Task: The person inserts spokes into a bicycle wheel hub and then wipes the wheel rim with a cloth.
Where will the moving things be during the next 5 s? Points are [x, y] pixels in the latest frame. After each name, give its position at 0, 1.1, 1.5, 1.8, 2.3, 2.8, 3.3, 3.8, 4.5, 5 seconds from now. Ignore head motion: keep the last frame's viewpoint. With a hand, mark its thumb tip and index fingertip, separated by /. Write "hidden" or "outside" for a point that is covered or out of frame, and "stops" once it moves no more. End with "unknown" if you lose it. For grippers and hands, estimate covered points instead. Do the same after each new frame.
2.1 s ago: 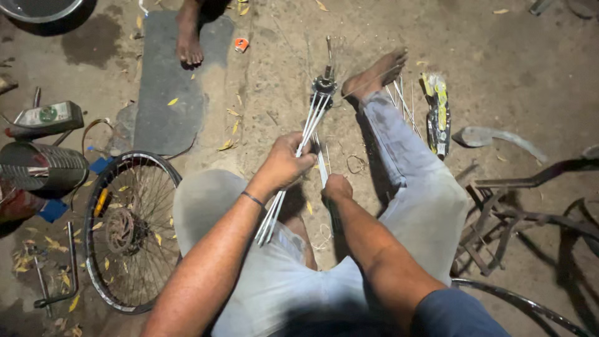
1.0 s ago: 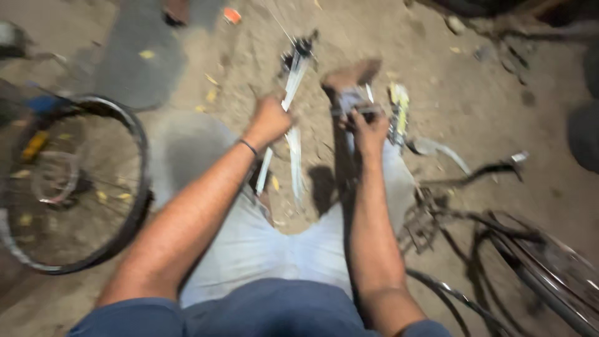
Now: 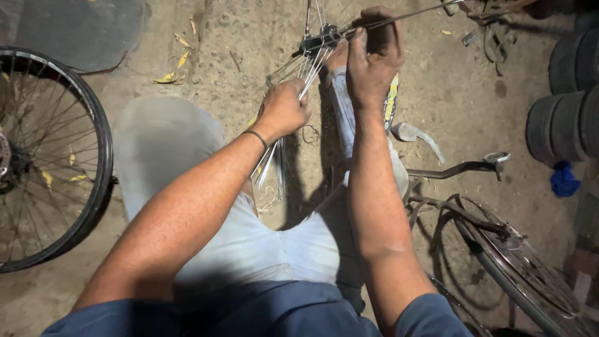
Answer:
bicycle wheel hub with spokes: [319, 44] [320, 67] [318, 59] [320, 58] [322, 61] [324, 63] [323, 61] [320, 60] [320, 56] [322, 49]
small bunch of metal spokes: [388, 21] [446, 19] [395, 62] [391, 55] [370, 50] [396, 40] [362, 22] [353, 24] [351, 22] hidden
left hand: [304, 106]/[301, 103] [301, 121]/[299, 113] [299, 114]/[296, 107] [301, 116]/[294, 110] [300, 118]/[294, 112] [303, 118]/[296, 113] [303, 117]/[298, 113] [305, 117]/[299, 113] [308, 113]/[302, 106] [306, 110]/[301, 106]
right hand: [360, 32]/[366, 18] [419, 19]/outside [377, 35]/[365, 37] [380, 41]/[372, 33] [352, 49]/[348, 44] [369, 33]/[364, 24] [347, 29]/[349, 24] [339, 31]/[342, 27] [336, 33]/[345, 20] [358, 79]/[359, 83]

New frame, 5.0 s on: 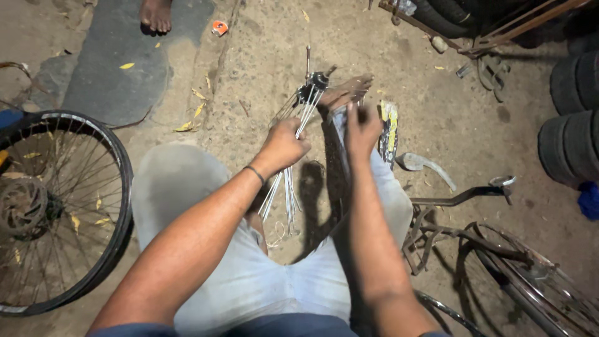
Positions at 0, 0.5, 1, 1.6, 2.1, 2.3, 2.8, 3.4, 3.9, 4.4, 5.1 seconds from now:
bicycle wheel hub with spokes: [314, 89] [314, 74] [313, 74] [303, 86] [310, 88] [310, 88] [310, 89] [306, 90] [309, 86] [322, 95] [316, 106]
metal spoke: hidden hidden hidden [347, 129] [372, 30] [350, 31] [341, 33] [346, 37] hidden hidden hidden
left hand: [305, 142]/[299, 139] [309, 131]/[303, 130] [304, 133]/[299, 129] [299, 138]/[292, 135] [301, 140]/[298, 138] [302, 141]/[298, 137] [299, 141]/[297, 140] [298, 140]/[297, 140] [303, 138]/[296, 136] [303, 150]/[298, 147] [272, 173]/[264, 167]
right hand: [349, 111]/[351, 114] [282, 183]/[294, 180] [292, 183]/[296, 181] [346, 126]/[343, 122] [400, 17]/outside [364, 18]/[367, 8] outside/[373, 3] [357, 22]/[362, 12] [353, 98]/[352, 103] [276, 183]/[283, 176] [297, 163]/[297, 161]

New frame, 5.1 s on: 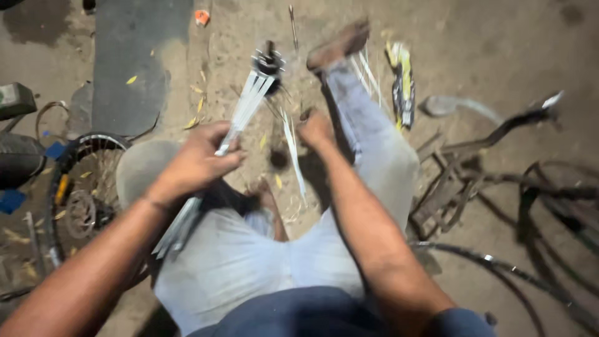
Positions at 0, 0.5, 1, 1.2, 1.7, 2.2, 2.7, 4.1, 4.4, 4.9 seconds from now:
bicycle wheel hub with spokes: [268, 68] [234, 73] [234, 57] [229, 60] [238, 31] [246, 47] [248, 47] [251, 43] [259, 46] [259, 48]
metal spoke: [305, 116] [374, 98] [357, 91] [357, 81] [341, 94] [329, 80] outside outside outside outside
left hand: [242, 158]/[231, 155] [210, 160]/[187, 152] [217, 150]/[197, 143] [219, 151]/[197, 147] [254, 115]/[243, 118] [260, 120]/[248, 121] [253, 121]/[242, 123] [260, 115]/[248, 117] [259, 118]/[249, 118] [259, 121]/[250, 120]
right hand: [303, 131]/[305, 128] [377, 76]/[377, 63] [361, 72]/[357, 65] [358, 68]/[357, 59] [341, 96]/[341, 84] [333, 80]/[364, 32] outside outside outside unknown

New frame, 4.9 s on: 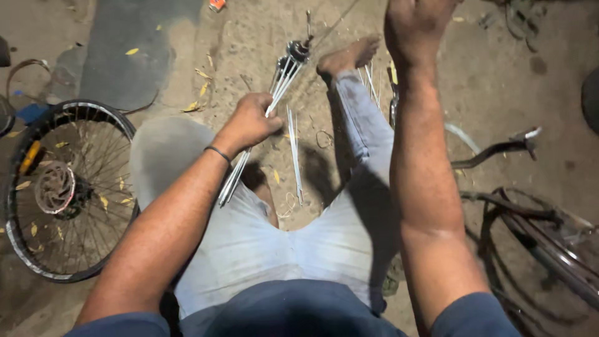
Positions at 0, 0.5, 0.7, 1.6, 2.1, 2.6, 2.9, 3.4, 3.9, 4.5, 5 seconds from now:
bicycle wheel hub with spokes: [294, 58] [295, 55] [307, 64] [287, 45] [297, 52] [287, 53] [283, 60] [288, 52] [290, 68] [295, 68] [295, 65]
metal spoke: [361, 1] [360, 14] [358, 20] hidden hidden hidden hidden hidden hidden hidden hidden
metal spoke: hidden hidden hidden hidden hidden hidden [300, 147] [357, 85] [391, 46] [380, 31] [342, 50]

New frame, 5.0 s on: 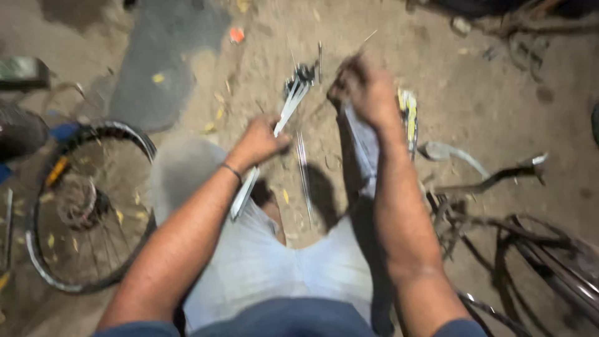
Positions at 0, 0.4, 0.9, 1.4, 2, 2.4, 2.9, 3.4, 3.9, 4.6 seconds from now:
bicycle wheel hub with spokes: [301, 80] [296, 79] [296, 84] [297, 84] [294, 85] [296, 85] [293, 80] [297, 82] [299, 89] [286, 83]
metal spoke: [346, 66] [398, 62] [373, 61] [316, 86] [303, 88] [302, 86] hidden hidden hidden hidden
pair of metal spokes: hidden hidden hidden hidden hidden hidden hidden hidden [310, 176] [368, 110]
left hand: [283, 136]/[279, 129] [281, 139]/[272, 139] [282, 142]/[273, 142] [281, 144]/[274, 142] [282, 143]/[274, 142] [281, 144]/[271, 144] [280, 139]/[273, 138] [287, 140]/[277, 140] [286, 147]/[278, 146] [287, 141]/[273, 141]
right hand: [342, 70]/[343, 62] [406, 56]/[412, 52] [376, 59]/[382, 51] [317, 88]/[319, 82] [307, 90]/[310, 80] [306, 89]/[313, 83] [333, 109]/[331, 111] [302, 178]/[305, 173] [318, 152]/[322, 142] [377, 104]/[372, 104]

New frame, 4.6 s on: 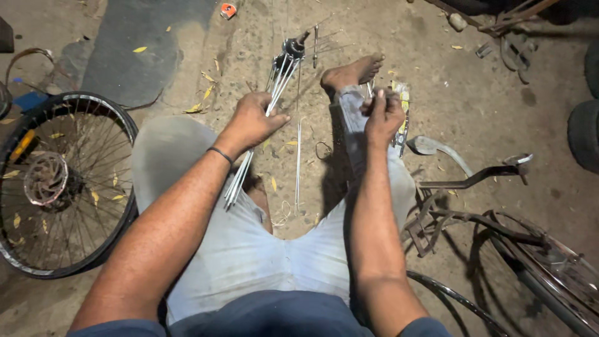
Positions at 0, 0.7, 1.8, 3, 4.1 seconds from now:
bicycle wheel hub with spokes: [289, 54] [293, 57] [294, 64] [302, 65] [300, 64]
pair of metal spokes: [371, 94] [388, 43] [372, 33] [344, 23] [330, 28]
right hand: [381, 88]/[376, 87] [368, 44]/[368, 32] [348, 32]/[347, 31] [341, 24]/[337, 19] [330, 23]/[327, 19]

